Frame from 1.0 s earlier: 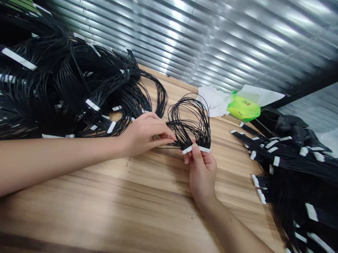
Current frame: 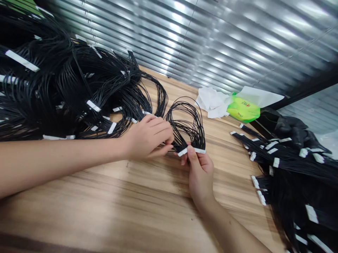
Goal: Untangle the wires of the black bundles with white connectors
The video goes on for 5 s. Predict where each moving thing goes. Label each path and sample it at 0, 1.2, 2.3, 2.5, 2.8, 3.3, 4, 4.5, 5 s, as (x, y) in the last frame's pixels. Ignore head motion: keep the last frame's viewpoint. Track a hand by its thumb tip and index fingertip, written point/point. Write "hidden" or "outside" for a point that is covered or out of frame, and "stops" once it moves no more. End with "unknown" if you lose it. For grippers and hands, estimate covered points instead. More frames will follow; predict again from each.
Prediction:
black wire bundle with white connectors: (186, 128) (181, 131) (156, 142) (156, 142) (157, 141) (157, 142) (186, 127) stops
left hand: (171, 145)/(164, 144) (169, 136)/(166, 134) (173, 141)/(175, 142) (173, 138)/(174, 140) (174, 137)/(174, 140) (172, 139)/(176, 140) (172, 138)/(167, 140) (172, 141)/(176, 138) (175, 145)/(165, 140)
right hand: (190, 146)/(185, 147) (189, 151)/(182, 151) (172, 159)/(164, 159) (173, 157)/(165, 158) (174, 157)/(166, 158) (174, 156)/(167, 157) (194, 148)/(187, 147) (190, 148)/(185, 149) (190, 147)/(185, 148)

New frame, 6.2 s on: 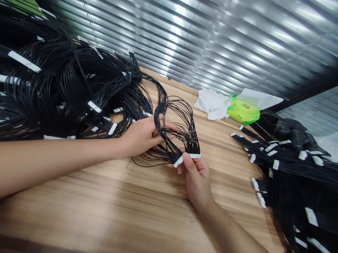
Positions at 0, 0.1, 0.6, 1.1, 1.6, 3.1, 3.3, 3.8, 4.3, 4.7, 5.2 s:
black wire bundle with white connectors: (173, 134) (174, 133) (163, 141) (153, 149) (163, 144) (182, 133) (182, 132) (181, 132) (183, 132) (190, 129) (186, 132)
left hand: (171, 135)/(175, 130) (170, 134)/(172, 132) (172, 138)/(179, 138) (173, 144)/(175, 146) (172, 139)/(180, 138) (173, 143)/(170, 143) (174, 146)/(173, 144) (174, 144)/(170, 142) (174, 162)/(161, 152) (169, 136)/(168, 140) (166, 129)/(163, 126)
right hand: (185, 154)/(178, 153) (187, 153)/(179, 153) (177, 158)/(170, 158) (171, 162)/(165, 164) (181, 157)/(173, 157) (186, 150)/(179, 151) (186, 151)/(179, 152) (185, 150)/(179, 153) (190, 147)/(184, 152) (197, 147)/(192, 149) (194, 153)/(188, 151)

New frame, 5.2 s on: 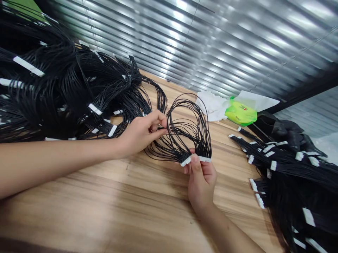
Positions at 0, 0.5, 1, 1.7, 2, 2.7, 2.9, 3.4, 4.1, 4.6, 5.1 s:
black wire bundle with white connectors: (185, 134) (170, 137) (161, 142) (176, 132) (184, 130) (181, 132) (180, 133) (180, 132) (190, 131) (175, 140) (172, 137)
left hand: (165, 131)/(163, 128) (173, 134)/(171, 131) (172, 141)/(177, 142) (168, 135)/(174, 132) (170, 139)/(166, 140) (172, 143)/(177, 144) (175, 146)/(173, 143) (171, 176)/(154, 161) (157, 123)/(164, 129) (164, 126)/(167, 118) (153, 109)/(156, 120)
right hand: (193, 155)/(187, 152) (183, 157)/(177, 155) (175, 157)/(168, 158) (187, 151)/(179, 151) (193, 149)/(186, 150) (186, 149)/(179, 152) (184, 149)/(179, 154) (187, 149)/(181, 150) (207, 152)/(204, 148) (188, 163)/(181, 161) (184, 156)/(178, 154)

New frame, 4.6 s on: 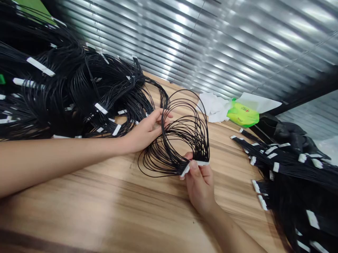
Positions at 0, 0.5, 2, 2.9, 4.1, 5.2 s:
black wire bundle with white connectors: (178, 139) (176, 136) (160, 155) (154, 159) (151, 163) (146, 170)
left hand: (168, 125)/(170, 118) (158, 108)/(160, 120) (166, 120)/(171, 128) (174, 132)/(179, 138) (172, 140)/(176, 141) (175, 146)/(175, 151)
right hand: (191, 162)/(184, 160) (187, 155)/(181, 154) (186, 156)/(179, 157) (175, 161)/(166, 164) (173, 163)/(166, 166) (171, 166)/(163, 174)

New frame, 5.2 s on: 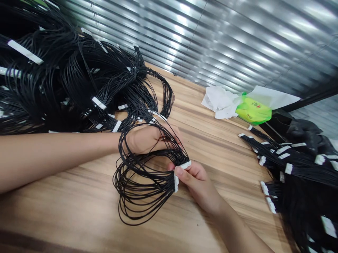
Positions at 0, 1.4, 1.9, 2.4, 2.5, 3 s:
black wire bundle with white connectors: (148, 170) (162, 159) (192, 132) (196, 131) (195, 131) (191, 134)
left hand: (179, 145)/(179, 150) (177, 130)/(187, 136) (173, 138)/(164, 152) (173, 168)/(168, 165) (171, 148)/(169, 155) (181, 147)/(184, 145)
right hand: (175, 168)/(166, 175) (189, 159)/(178, 161) (203, 150)/(194, 149) (204, 151)/(195, 149) (205, 150)/(195, 149) (197, 152)/(189, 155)

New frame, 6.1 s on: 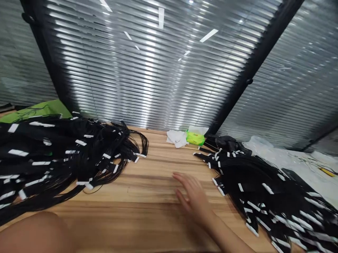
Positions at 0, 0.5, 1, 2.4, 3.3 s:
black wire bundle with white connectors: hidden hidden (336, 212) (181, 169) (179, 153)
right hand: (178, 188)/(173, 177) (248, 183)/(243, 173) (313, 163)/(300, 170) (196, 147)/(196, 154) (200, 155)/(197, 155)

